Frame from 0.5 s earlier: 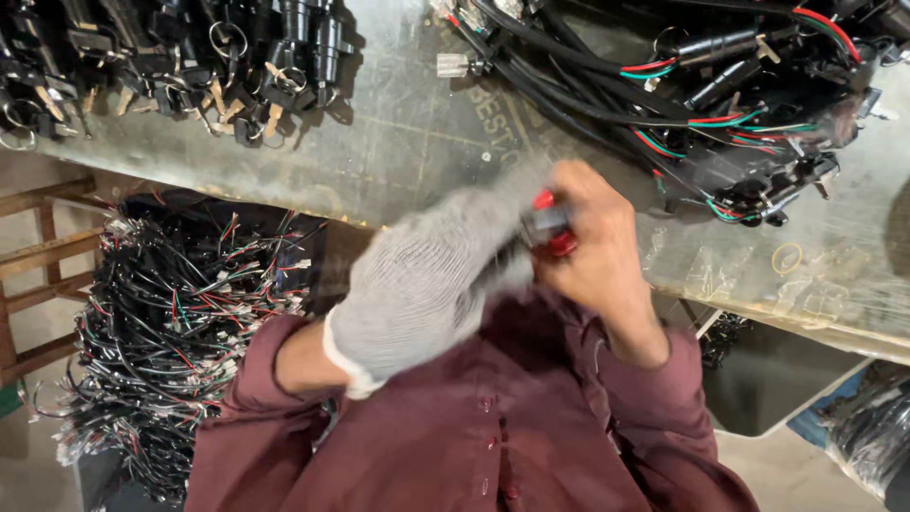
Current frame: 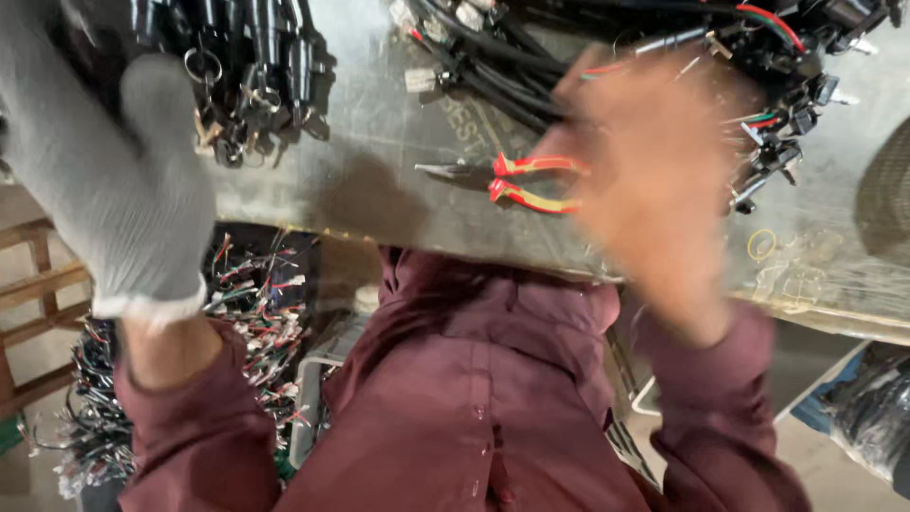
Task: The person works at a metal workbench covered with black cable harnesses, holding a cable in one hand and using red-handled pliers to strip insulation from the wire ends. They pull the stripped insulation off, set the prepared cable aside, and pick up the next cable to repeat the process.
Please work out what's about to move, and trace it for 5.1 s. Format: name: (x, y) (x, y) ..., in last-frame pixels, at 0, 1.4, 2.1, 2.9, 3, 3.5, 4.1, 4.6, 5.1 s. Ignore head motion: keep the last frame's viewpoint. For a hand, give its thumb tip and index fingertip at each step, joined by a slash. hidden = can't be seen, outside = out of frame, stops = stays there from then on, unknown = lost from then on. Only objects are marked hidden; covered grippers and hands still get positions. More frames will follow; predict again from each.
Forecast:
red and yellow long-nose pliers: (505, 182) (505, 182) (505, 182) (505, 182) (505, 182) (505, 182) (505, 182) (501, 182) (544, 207)
black ignition switch cable harness: hidden (484, 188) (648, 289) (421, 186) (444, 173) (491, 171) (498, 174) (431, 135) (571, 179)
left hand: (190, 108)/(10, 10) (481, 235)/(500, 203) (574, 301)/(582, 278) (527, 237)/(509, 182) (530, 240)/(516, 181) (548, 266)/(567, 181) (526, 270)/(538, 254) (437, 168)/(437, 134) (475, 224)/(495, 196)
right hand: (551, 152)/(589, 102) (512, 264)/(525, 254) outside (547, 221)/(535, 177) (540, 219)/(535, 178) (535, 244)/(520, 221) (533, 276)/(509, 211) (485, 209)/(523, 151) (532, 215)/(535, 186)

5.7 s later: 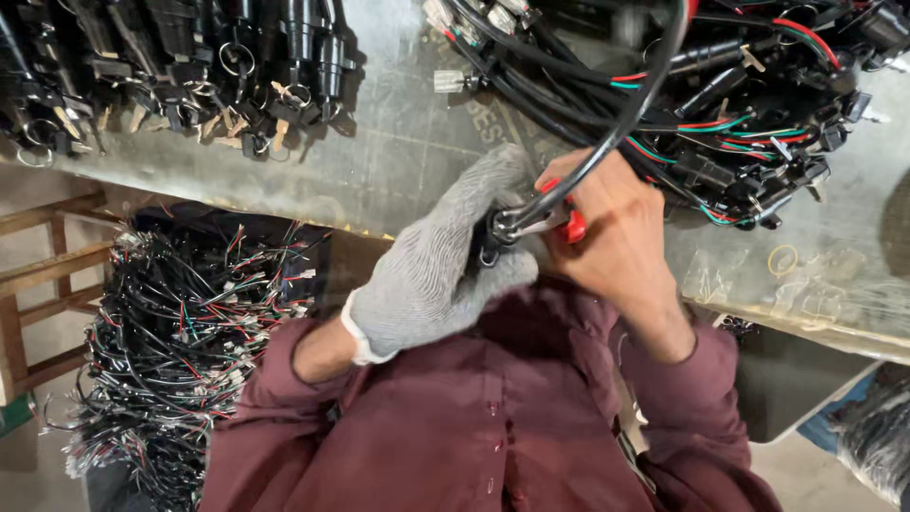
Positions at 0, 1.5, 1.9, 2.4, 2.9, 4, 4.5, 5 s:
red and yellow long-nose pliers: (557, 216) (559, 241) (547, 181) stops
black ignition switch cable harness: (583, 171) (609, 218) (168, 32) hidden hidden hidden hidden hidden
black ignition switch cable harness: hidden hidden hidden (823, 150) (764, 166) (480, 217) (710, 397) (542, 132)
left hand: (520, 274)/(509, 166) (522, 287)/(544, 207) (240, 96)/outside (542, 213)/(551, 125) (597, 286)/(586, 202) (536, 258)/(548, 210) (620, 417)/(632, 393) (512, 216)/(554, 205)
right hand: (533, 218)/(555, 192) (511, 210)/(550, 193) (537, 175)/(581, 112) (845, 98)/(817, 88) (763, 207)/(715, 193) (556, 264)/(568, 230) outside (625, 222)/(593, 154)

